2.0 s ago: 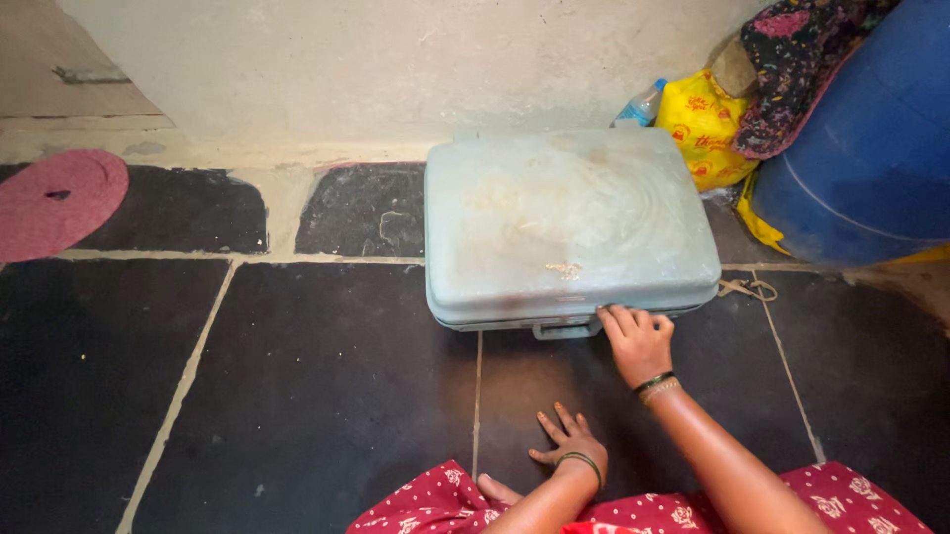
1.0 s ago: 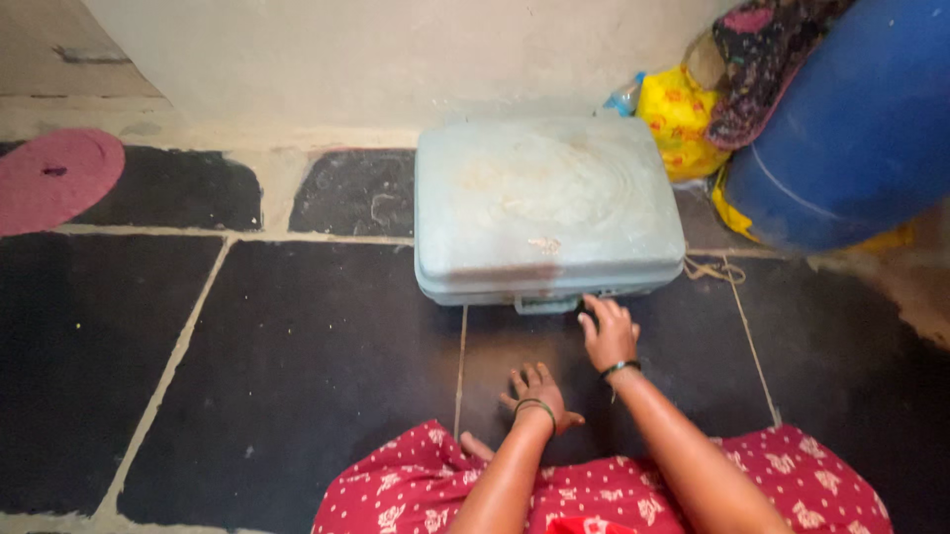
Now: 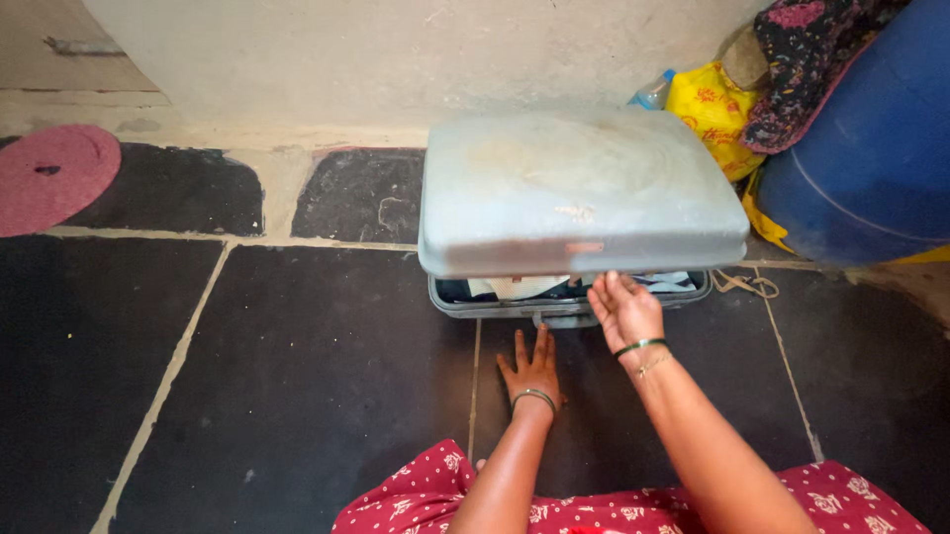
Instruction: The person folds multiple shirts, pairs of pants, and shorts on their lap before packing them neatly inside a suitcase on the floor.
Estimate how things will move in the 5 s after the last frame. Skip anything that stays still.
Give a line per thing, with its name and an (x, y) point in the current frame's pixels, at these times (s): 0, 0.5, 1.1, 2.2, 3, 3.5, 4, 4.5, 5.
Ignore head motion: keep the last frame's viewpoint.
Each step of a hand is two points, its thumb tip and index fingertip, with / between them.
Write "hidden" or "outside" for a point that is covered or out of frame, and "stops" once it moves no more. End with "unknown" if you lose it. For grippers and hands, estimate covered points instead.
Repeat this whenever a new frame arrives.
light blue hard suitcase: (576, 205) (569, 213) (565, 212) (568, 217) (582, 153) (575, 125) (566, 140) stops
left hand: (565, 400)/(548, 331) (567, 399)/(546, 331) (571, 403)/(551, 334) (568, 395)/(554, 340) (569, 388)/(551, 351) stops
right hand: (611, 279)/(610, 278) (600, 297)/(598, 303) (599, 330)/(597, 325) (598, 316)/(601, 304) (661, 106)/(652, 65) outside (623, 15)/outside (546, 221)/(562, 227) (545, 220)/(538, 226)

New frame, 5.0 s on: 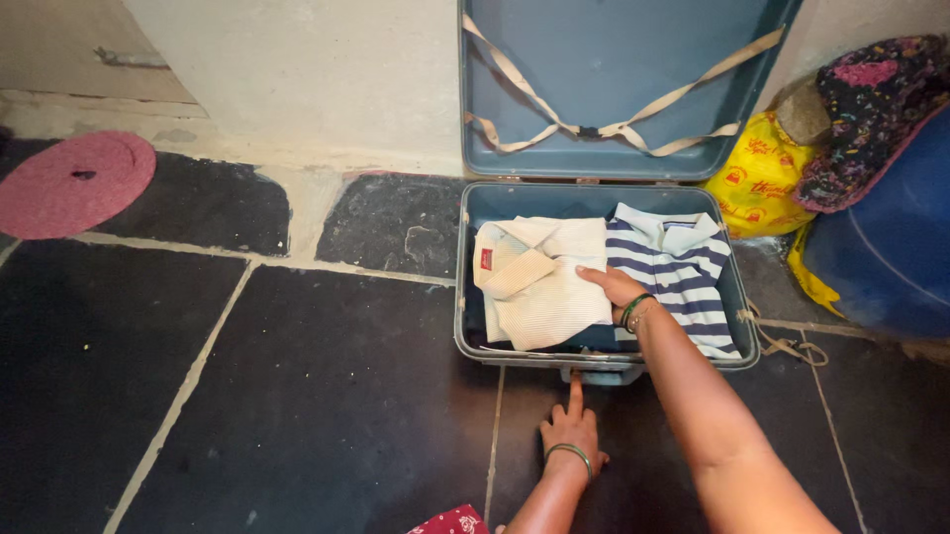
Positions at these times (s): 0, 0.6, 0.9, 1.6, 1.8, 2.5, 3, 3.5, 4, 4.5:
cream collared shirt: (543, 279) (508, 330) (412, 425) (520, 464) (578, 481) (576, 503) (414, 477) stops
dark teal folded garment: (478, 323) (478, 323) (478, 323) (478, 323) (478, 323) (478, 323) (534, 278) (517, 264) (331, 386) outside
left hand: (606, 463)/(585, 416) outside/(618, 443) outside/(615, 467) outside (581, 488)/(576, 477) (527, 441)/(504, 437) (422, 361)/(380, 343) (358, 357)/(343, 344) (210, 459)/(168, 464) (290, 402)/(262, 394)
right hand: (581, 269)/(571, 273) (533, 335)/(519, 307) (470, 410)/(460, 383) (574, 448)/(565, 419) (614, 452)/(609, 429) (597, 473)/(594, 439) (564, 341)/(549, 296) (573, 266)/(556, 237) (468, 371)/(422, 345) (519, 356)/(515, 347)

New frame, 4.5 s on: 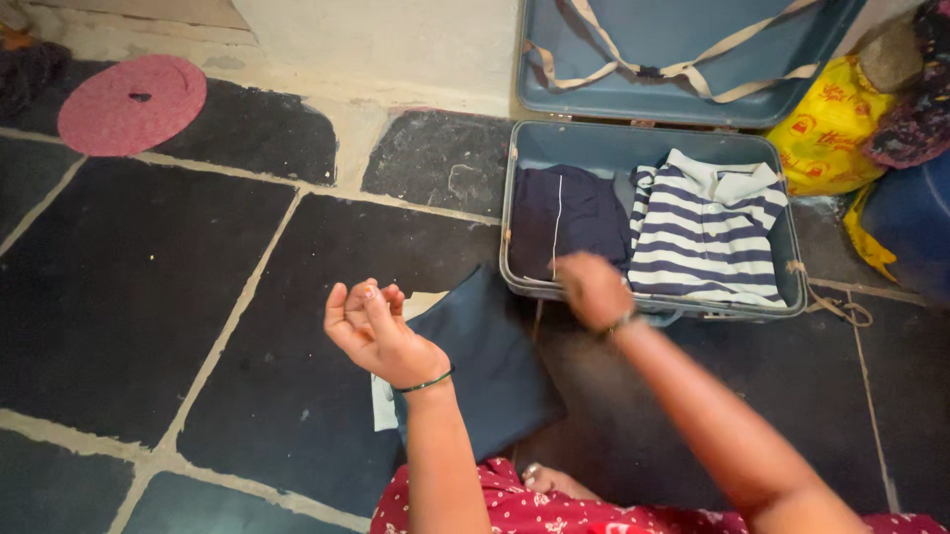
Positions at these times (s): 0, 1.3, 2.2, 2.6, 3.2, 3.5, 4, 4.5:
navy shorts with white piping: (568, 220) (462, 345) (477, 339) stops
navy and white striped polo shirt: (705, 230) (705, 230) (720, 193) (560, 175) (453, 351) (417, 353) (419, 375) (419, 375)
grey trousers: hidden (676, 245) (676, 245) (676, 245) (676, 245) (676, 245) (673, 225) (707, 217)
left hand: (367, 293)/(339, 286) (312, 315)/(287, 314) (337, 301)/(313, 302) (310, 317)/(288, 316) (291, 330)/(268, 328) (307, 319)/(284, 317) (350, 288)/(336, 281) (387, 271)/(381, 264)
right hand: (560, 289)/(556, 282) (530, 400)/(511, 372) (741, 178)/(750, 166) (629, 97)/(619, 72) (500, 401)/(514, 335) (464, 384)/(467, 335) (600, 256)/(604, 238) (743, 183)/(719, 154)

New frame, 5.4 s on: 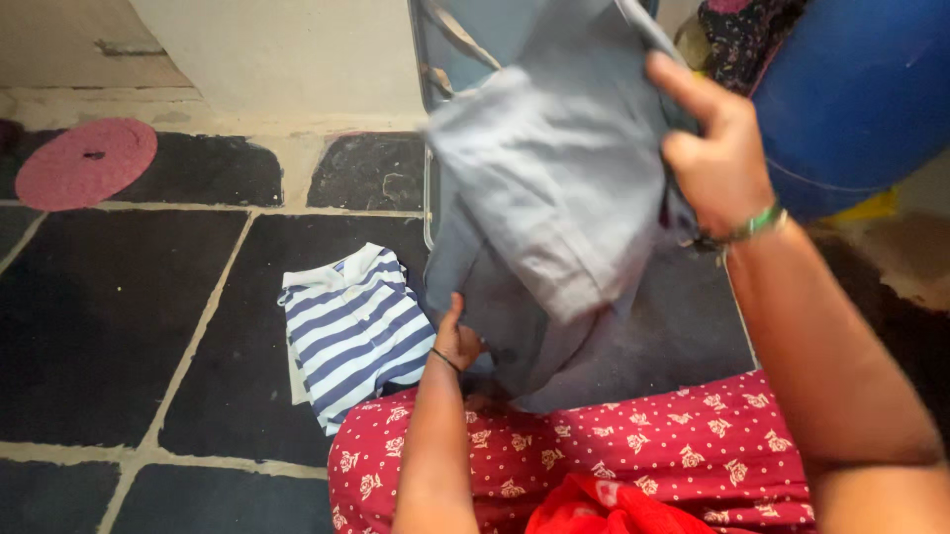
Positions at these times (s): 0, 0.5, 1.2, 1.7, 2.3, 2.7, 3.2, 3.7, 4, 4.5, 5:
grey trousers: (557, 208) (562, 332) (566, 324) (657, 316) (611, 309) (590, 315) (596, 318) (593, 322) (578, 320) (569, 329) (579, 333)
left hand: (455, 298)/(484, 300) (472, 362)/(436, 334) (464, 370)/(428, 314) (460, 373)/(432, 320) (527, 302)/(535, 308) (536, 331)/(526, 324) (526, 329)/(530, 326) (534, 323)/(521, 320) (490, 299)/(483, 286) (467, 335)/(449, 316) (492, 307)/(488, 309)
right hand: (672, 151)/(649, 80) (668, 336)/(677, 311) (645, 339)/(670, 325) (900, 293)/(935, 272) (660, 281)/(670, 253) (599, 334)/(606, 320) (579, 339)/(568, 333) (547, 383)/(539, 356) (654, 307)/(663, 296) (665, 333)/(688, 328) (635, 320)/(653, 290)

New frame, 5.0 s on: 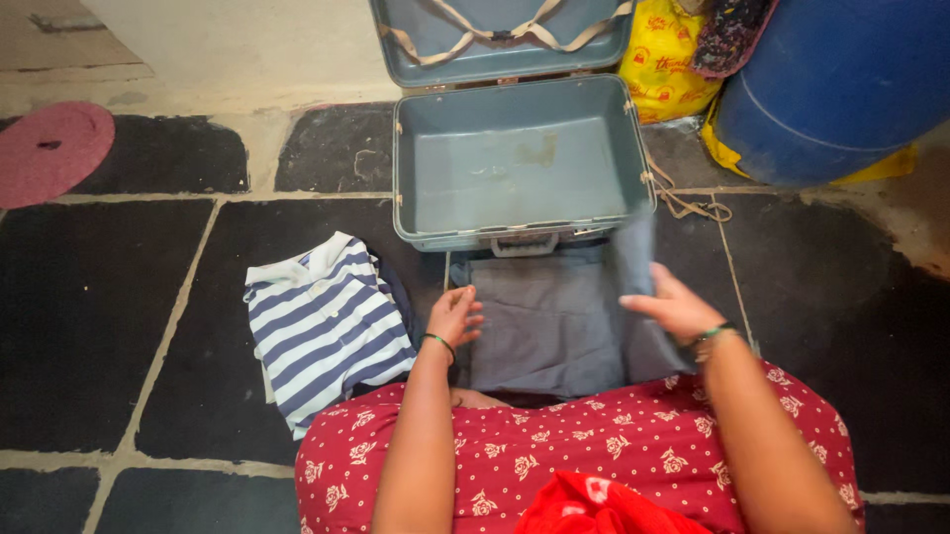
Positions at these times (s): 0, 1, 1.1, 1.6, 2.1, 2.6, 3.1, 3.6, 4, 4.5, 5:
navy and white striped polo shirt: (327, 326) (327, 326) (327, 326) (327, 326) (327, 326) (327, 326) (327, 326) (326, 326) (318, 299) (580, 277) (557, 328)
grey trousers: (564, 319) (515, 320) (517, 319) (546, 232) (541, 170) (546, 170) (556, 167) stops
left hand: (473, 292)/(471, 292) (495, 339)/(452, 324) (494, 343)/(464, 329) (473, 273)/(475, 249) (478, 273)/(472, 266) (521, 328)/(506, 305) (502, 349)/(486, 333) (367, 339)/(360, 332) (352, 283)/(349, 274) (471, 267)/(477, 249) (497, 354)/(475, 318)
right hand: (625, 302)/(646, 267) (553, 340)/(557, 344) (556, 338)/(556, 337) (610, 217)/(592, 205) (589, 186)/(611, 164) (602, 173)/(602, 171) (539, 364)/(529, 308) (549, 375)/(534, 315) (563, 338)/(570, 312) (660, 271)/(627, 279) (619, 323)/(632, 313)

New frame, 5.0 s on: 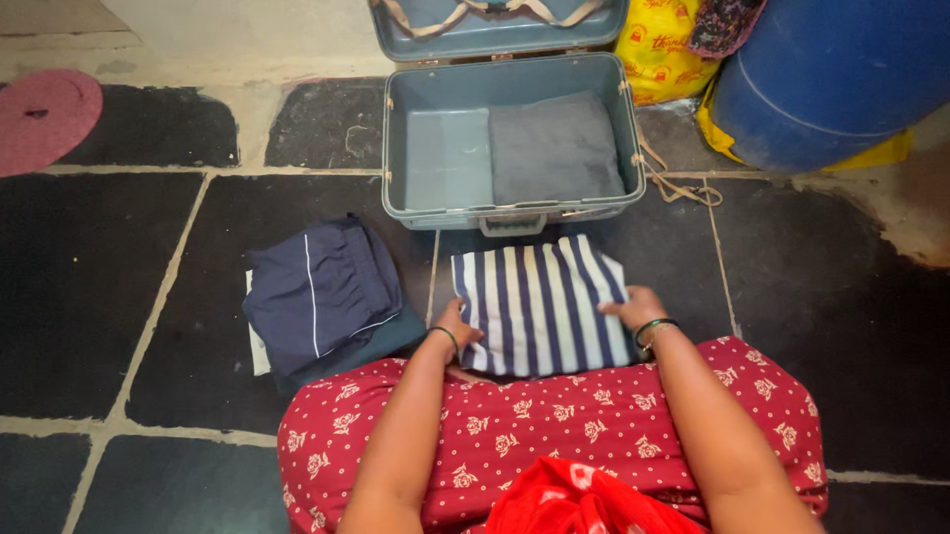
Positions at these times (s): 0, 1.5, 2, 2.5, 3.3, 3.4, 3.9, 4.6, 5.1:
navy and white striped polo shirt: (542, 309) (470, 298) (471, 305) (474, 309) (472, 275) (475, 260) (477, 278) (481, 300) (483, 303)
left hand: (482, 334)/(462, 299) (383, 319)/(359, 265) (267, 300)/(248, 304) (348, 352)/(346, 308) (269, 224)/(260, 206) (287, 222)/(271, 205) (345, 343)/(337, 305) (271, 389)/(281, 375) (251, 388)/(261, 377)
right hand: (603, 305)/(618, 295) (623, 310)/(647, 298) (627, 335)/(645, 291) (648, 322)/(644, 312) (655, 155)/(665, 133) (640, 168)/(653, 144) (578, 308)/(566, 262) (691, 461)/(658, 434) (709, 430)/(677, 410)

